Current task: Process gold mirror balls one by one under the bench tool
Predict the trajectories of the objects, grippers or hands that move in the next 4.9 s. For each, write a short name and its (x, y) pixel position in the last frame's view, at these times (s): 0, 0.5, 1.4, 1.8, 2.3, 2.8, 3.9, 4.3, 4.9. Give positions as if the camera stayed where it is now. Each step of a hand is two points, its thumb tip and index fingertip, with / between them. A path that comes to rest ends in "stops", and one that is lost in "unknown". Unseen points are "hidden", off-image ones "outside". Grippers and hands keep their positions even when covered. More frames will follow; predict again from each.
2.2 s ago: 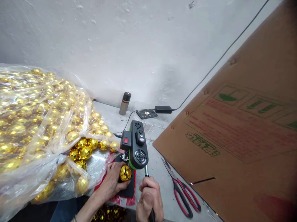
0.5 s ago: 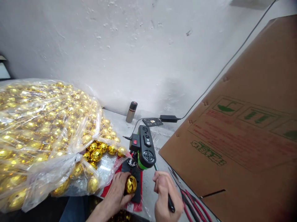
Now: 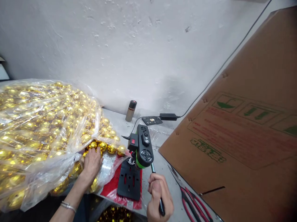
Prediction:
mini drill press lever with black grip: (157, 188) (163, 182) (162, 186) (163, 187) (163, 187) (163, 187) (156, 192) stops
right hand: (155, 181)/(149, 194) (161, 171)/(153, 185) (161, 175)/(152, 188) (161, 175)/(152, 187) (161, 175)/(153, 188) (160, 175)/(152, 187) (155, 187)/(147, 197) (157, 185)/(147, 197) (155, 188)/(146, 198)

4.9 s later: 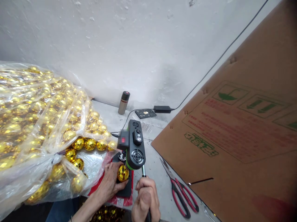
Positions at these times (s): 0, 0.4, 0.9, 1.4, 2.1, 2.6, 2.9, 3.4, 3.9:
mini drill press lever with black grip: (146, 194) (146, 194) (146, 193) (146, 194) (141, 195) (148, 192) (148, 192) (146, 192) (152, 190)
gold mirror ball: (123, 173) (123, 174) (124, 173) (124, 173) (125, 172) (115, 210) hidden hidden hidden
gold mirror ball: hidden hidden hidden hidden hidden hidden hidden (96, 148) (109, 161)
gold mirror ball: hidden hidden hidden hidden hidden hidden hidden (102, 160) (92, 163)
left hand: (124, 179)/(124, 166) (123, 179)/(123, 167) (123, 181)/(124, 165) (123, 181)/(125, 166) (125, 181)/(125, 165) (100, 157)/(101, 149) (95, 142)/(93, 141) (100, 148)/(97, 147) (111, 159)/(110, 153)
right hand: (146, 190)/(135, 201) (146, 191)/(135, 200) (145, 191)/(135, 200) (144, 191)/(135, 197) (141, 189)/(134, 196) (146, 182)/(138, 197) (146, 183)/(138, 199) (145, 184)/(136, 195) (152, 177)/(141, 190)

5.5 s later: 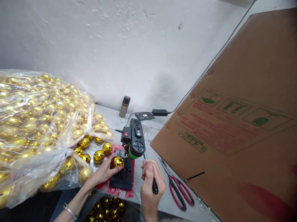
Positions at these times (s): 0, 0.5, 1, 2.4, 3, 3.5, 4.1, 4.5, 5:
mini drill press lever with black grip: (150, 173) (151, 172) (150, 173) (146, 179) (145, 179) (137, 179) (147, 175) (149, 176) (150, 175)
gold mirror ball: (118, 163) (121, 165) (124, 168) (126, 171) (126, 171) (127, 170) (122, 182) hidden hidden
gold mirror ball: (99, 157) (99, 157) (99, 157) (99, 157) (99, 157) (99, 157) (103, 155) (105, 153) (120, 166)
left hand: (120, 166)/(120, 157) (121, 172)/(124, 159) (124, 175)/(126, 161) (126, 178)/(127, 164) (126, 178)/(128, 164) (126, 178)/(127, 164) (107, 163)/(108, 154) (107, 157)/(106, 146) (124, 166)/(120, 160)
right hand: (148, 163)/(141, 173) (150, 160)/(142, 172) (149, 162)/(141, 172) (146, 177)/(137, 185) (148, 177)/(138, 186) (135, 179)/(131, 185) (148, 165)/(140, 181) (148, 167)/(140, 179) (149, 165)/(141, 178)

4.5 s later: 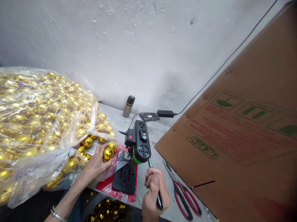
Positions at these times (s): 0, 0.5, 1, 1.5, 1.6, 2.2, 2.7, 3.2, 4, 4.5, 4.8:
mini drill press lever with black grip: (155, 184) (157, 183) (157, 184) (151, 187) (151, 187) (151, 187) (150, 187) (147, 189) (156, 185) (156, 183) (159, 181)
gold mirror ball: (108, 154) (123, 168) (126, 170) (128, 171) (127, 171) (128, 171) (128, 172) (128, 172) (124, 193) hidden hidden
gold mirror ball: (112, 147) (112, 147) (112, 147) (112, 147) (112, 147) (112, 147) (112, 147) (112, 147) (112, 147) (112, 153) (122, 170)
left hand: (110, 158)/(109, 146) (127, 169)/(123, 161) (127, 175)/(127, 163) (128, 177)/(128, 167) (128, 177)/(128, 168) (128, 178)/(129, 165) (128, 179)/(129, 165) (129, 179)/(130, 166) (119, 175)/(117, 158) (116, 154)/(113, 150) (124, 172)/(120, 161)
right hand: (155, 174)/(146, 187) (156, 173)/(147, 186) (155, 175)/(145, 183) (150, 181)/(141, 190) (150, 183)/(140, 190) (150, 185)/(141, 193) (152, 184)/(141, 192) (147, 188)/(138, 194) (154, 174)/(145, 186) (153, 174)/(145, 188) (157, 168)/(147, 182)

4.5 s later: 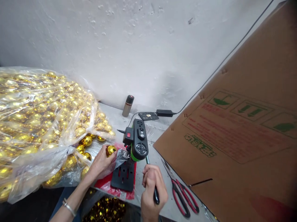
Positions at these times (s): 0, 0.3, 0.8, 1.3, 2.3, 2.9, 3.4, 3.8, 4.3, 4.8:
mini drill press lever with black grip: (152, 179) (155, 178) (154, 179) (148, 183) (148, 185) (148, 184) (139, 183) (155, 179) (151, 181) (152, 180)
gold mirror ball: (110, 152) (121, 168) (126, 169) (125, 170) (127, 170) (127, 171) (127, 170) (125, 180) hidden hidden
left hand: (115, 152)/(112, 148) (122, 170)/(119, 160) (126, 175)/(127, 162) (126, 176)/(127, 164) (127, 178)/(128, 164) (127, 177)/(129, 164) (127, 178)/(129, 164) (124, 192)/(127, 169) (92, 136)/(91, 137) (106, 142)/(104, 140)
right hand: (150, 171)/(142, 185) (153, 165)/(144, 178) (152, 168)/(143, 177) (147, 178)/(138, 186) (146, 181)/(138, 190) (148, 182)/(138, 190) (139, 183)/(132, 187) (152, 167)/(144, 177) (147, 172)/(139, 181) (150, 171)/(142, 185)

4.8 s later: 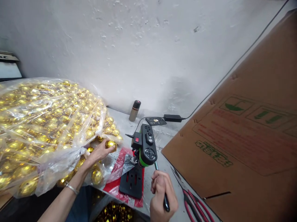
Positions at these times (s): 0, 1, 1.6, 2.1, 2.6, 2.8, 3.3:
mini drill press lever with black grip: (161, 186) (162, 186) (163, 186) (163, 186) (158, 191) stops
gold mirror ball: (111, 146) (129, 171) (128, 171) (133, 175) stops
left hand: (114, 146)/(112, 144) (130, 177)/(131, 164) (130, 177)/(129, 164) (136, 181)/(135, 169) (135, 183)/(135, 171) stops
right hand: (159, 176)/(152, 191) (161, 176)/(153, 189) (161, 176)/(154, 189) (161, 178)/(153, 188) (156, 186)/(146, 191) (157, 187)/(147, 193) (156, 187)/(147, 195)

